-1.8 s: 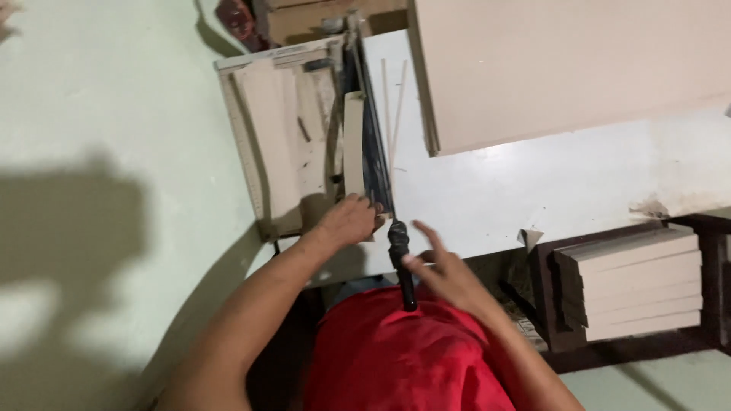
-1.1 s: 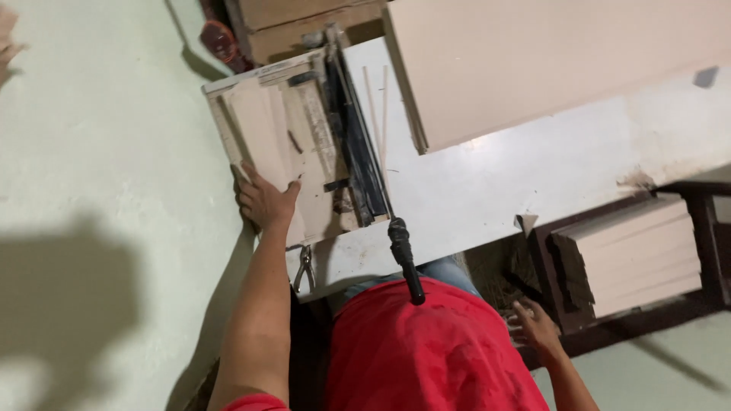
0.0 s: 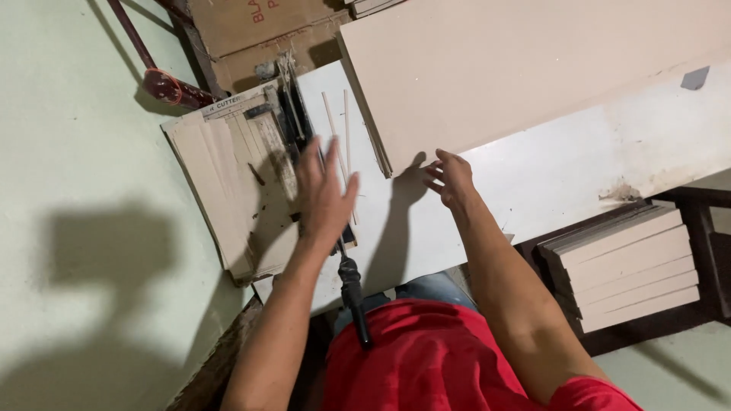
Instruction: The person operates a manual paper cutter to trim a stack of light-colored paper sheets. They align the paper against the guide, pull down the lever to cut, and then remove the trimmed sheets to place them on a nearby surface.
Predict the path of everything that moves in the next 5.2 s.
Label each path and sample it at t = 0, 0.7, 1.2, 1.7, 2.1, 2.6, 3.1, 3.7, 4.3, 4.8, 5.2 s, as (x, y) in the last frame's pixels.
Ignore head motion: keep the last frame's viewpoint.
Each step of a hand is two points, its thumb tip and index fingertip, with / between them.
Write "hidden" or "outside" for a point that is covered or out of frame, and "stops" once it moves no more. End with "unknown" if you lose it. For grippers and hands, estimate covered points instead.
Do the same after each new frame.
paper cutter blade lever with black handle: (349, 275) (349, 275) (349, 275) (349, 275) (356, 274) (359, 270) (366, 271) (366, 271) (353, 271) (363, 271) (363, 271)
large beige paper sheet: (543, 71) (538, 105) (472, 116) (447, 121) (442, 127) (455, 119) (467, 117) (453, 118) (448, 120) (454, 117) (480, 121)
beige paper strip: hidden hidden hidden hidden hidden hidden (268, 178) (194, 197) (194, 197) (194, 197) hidden
beige paper strip: hidden hidden hidden hidden hidden hidden hidden hidden hidden (313, 162) (215, 188)
left hand: (354, 171)/(334, 135) (306, 183)/(296, 166) (303, 232)/(297, 218) (327, 211)/(307, 165) (322, 213)/(305, 165) (327, 203)/(310, 161) (300, 241)/(302, 250) (291, 220)/(283, 200) (326, 213)/(309, 166) (327, 215)/(339, 202) (255, 254)/(260, 252)
right hand: (438, 151)/(441, 155) (442, 210)/(451, 219) (377, 221)/(379, 231) (369, 215)/(369, 229) (336, 260)/(353, 240) (334, 296)/(359, 249) (401, 214)/(415, 214) (392, 202)/(390, 216) (338, 293)/(354, 249) (362, 257)/(368, 233) (425, 199)/(432, 210)

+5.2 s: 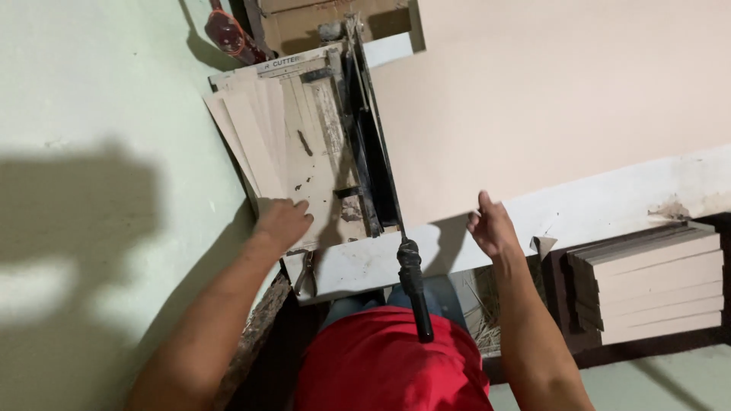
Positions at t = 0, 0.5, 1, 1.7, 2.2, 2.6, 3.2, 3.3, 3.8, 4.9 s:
paper cutter blade lever with black handle: (409, 258) (409, 258) (402, 251) (409, 259) (409, 259) (409, 259) (405, 245) (406, 243) (408, 261) (408, 261)
large beige paper sheet: (560, 116) (541, 113) (550, 108) (563, 106) (546, 110) (543, 112) (559, 105) (564, 107) stops
beige paper strip: hidden hidden hidden (353, 154) (275, 161) (275, 161) (275, 161) (275, 161) (275, 161) hidden
beige paper strip: hidden hidden hidden hidden hidden hidden hidden (375, 137) (368, 149) (291, 159)
left hand: (292, 229)/(296, 227) (391, 197)/(366, 144) (373, 197)/(363, 145) (365, 226)/(366, 227) (328, 208)/(332, 192) (383, 195)/(363, 141) (377, 195)/(364, 141) (377, 195)/(364, 141) (362, 199)/(364, 199) (293, 179)/(246, 154)
right hand: (479, 192)/(484, 205) (443, 193)/(439, 213) (399, 277)/(410, 238) (479, 183)/(489, 192) (456, 189)/(451, 199) (428, 209)/(429, 220) (408, 273)/(413, 236) (409, 269)/(412, 233) (425, 192)/(419, 178) (490, 186)/(496, 199)

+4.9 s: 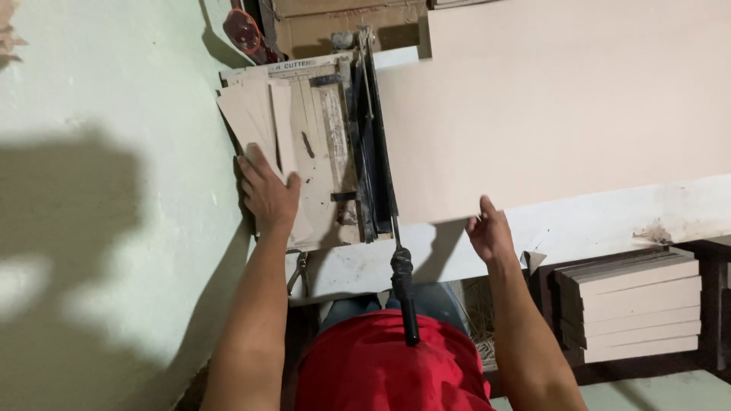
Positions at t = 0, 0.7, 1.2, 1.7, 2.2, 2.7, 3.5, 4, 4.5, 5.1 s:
paper cutter blade lever with black handle: (401, 265) (401, 265) (401, 265) (394, 255) (397, 264) (397, 264) (392, 253) (394, 254) (396, 263) (396, 263)
large beige paper sheet: (560, 131) (544, 132) (541, 135) (550, 135) (550, 135) (540, 143) (539, 138) (545, 136) (545, 136) (529, 140)
beige paper strip: hidden hidden hidden (374, 147) (357, 153) hidden hidden hidden hidden hidden
beige paper strip: hidden hidden hidden hidden hidden hidden hidden (372, 147) (326, 156) hidden
left hand: (293, 176)/(248, 147) (310, 176)/(267, 143) (379, 216)/(364, 158) (374, 210)/(368, 157) (372, 232)/(367, 239) (305, 220)/(311, 205) (372, 204)/(366, 155) (373, 207)/(367, 157) (349, 234)/(348, 243) (363, 204)/(360, 170)
right hand: (482, 198)/(487, 211) (449, 201)/(444, 212) (413, 232)/(416, 229) (388, 272)/(405, 240) (457, 219)/(453, 220) (457, 211)/(457, 219) (390, 271)/(404, 239) (388, 272)/(402, 240) (455, 215)/(455, 220) (439, 205)/(431, 217)

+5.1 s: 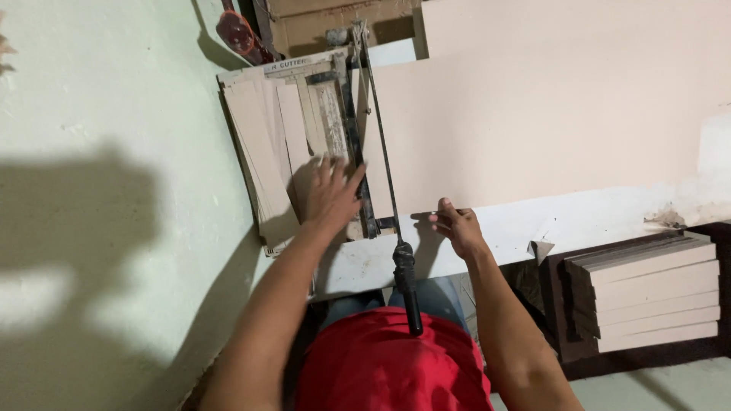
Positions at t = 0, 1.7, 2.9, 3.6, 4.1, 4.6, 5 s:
beige paper strip: hidden (313, 158) (263, 174) stops
beige paper strip: hidden hidden hidden (377, 148) (380, 159) (374, 156) (377, 167)
left hand: (365, 201)/(361, 167) (353, 238)/(351, 237) (377, 204)/(365, 153) (381, 210)/(378, 166) (380, 227)/(373, 222) (378, 224)/(377, 186) (363, 244)/(376, 207)
right hand: (442, 199)/(435, 211) (463, 210)/(475, 212) (380, 281)/(406, 238) (384, 292)/(408, 238) (393, 288)/(402, 240) (416, 228)/(415, 219) (385, 229)/(394, 222)

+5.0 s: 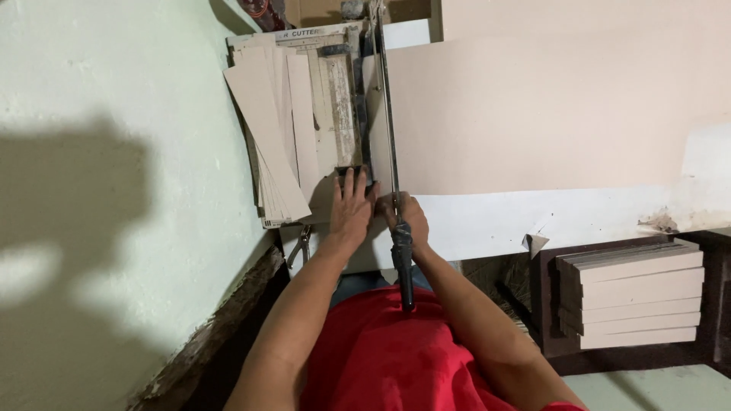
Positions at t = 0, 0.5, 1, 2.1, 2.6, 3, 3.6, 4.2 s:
paper cutter blade lever with black handle: (401, 239) (401, 239) (401, 239) (401, 239) (396, 223) (403, 234) (401, 242) (401, 242)
large beige paper sheet: (539, 114) (539, 114) (539, 114) (521, 115) (522, 116) (522, 116) (534, 117) (510, 113)
beige paper strip: (380, 146) (368, 188) (258, 130) hidden hidden hidden hidden hidden
beige paper strip: hidden hidden hidden hidden (378, 113) (381, 120) (274, 115) hidden
left hand: (361, 222)/(377, 186) (384, 204)/(351, 171) (289, 156)/(238, 133) (376, 174)/(370, 120) (373, 173)/(370, 120) (376, 133)/(372, 127) (316, 191)/(305, 181) (291, 153)/(255, 121)
right hand: (383, 209)/(393, 203) (381, 270)/(382, 268) (476, 185)/(480, 194) (423, 208)/(426, 199) (392, 243)/(404, 212) (393, 244)/(414, 207) (481, 184)/(478, 199) (451, 181)/(444, 197)

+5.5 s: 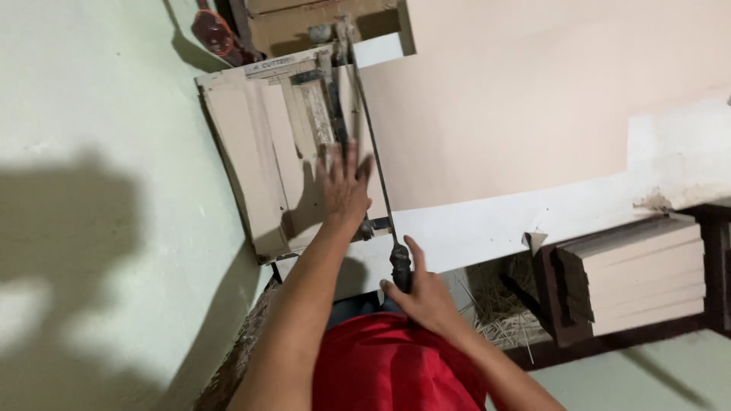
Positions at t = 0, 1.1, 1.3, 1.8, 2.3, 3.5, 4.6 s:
large beige paper sheet: (500, 123) (484, 126) (483, 126) (489, 123) (489, 123) (478, 124) (481, 120)
beige paper strip: hidden hidden hidden (360, 140) (346, 150) (244, 164) hidden
left hand: (366, 205)/(368, 158) (363, 200)/(354, 154) (368, 205)/(352, 155) (366, 202)/(353, 148) (366, 228)/(362, 228) (367, 202)/(355, 149) (328, 240)/(332, 240)
right hand: (389, 284)/(406, 237) (438, 194)/(434, 208) (420, 210)/(421, 223) (396, 265)/(401, 230) (441, 213)/(446, 211) (390, 275)/(400, 234) (457, 210)/(462, 206)

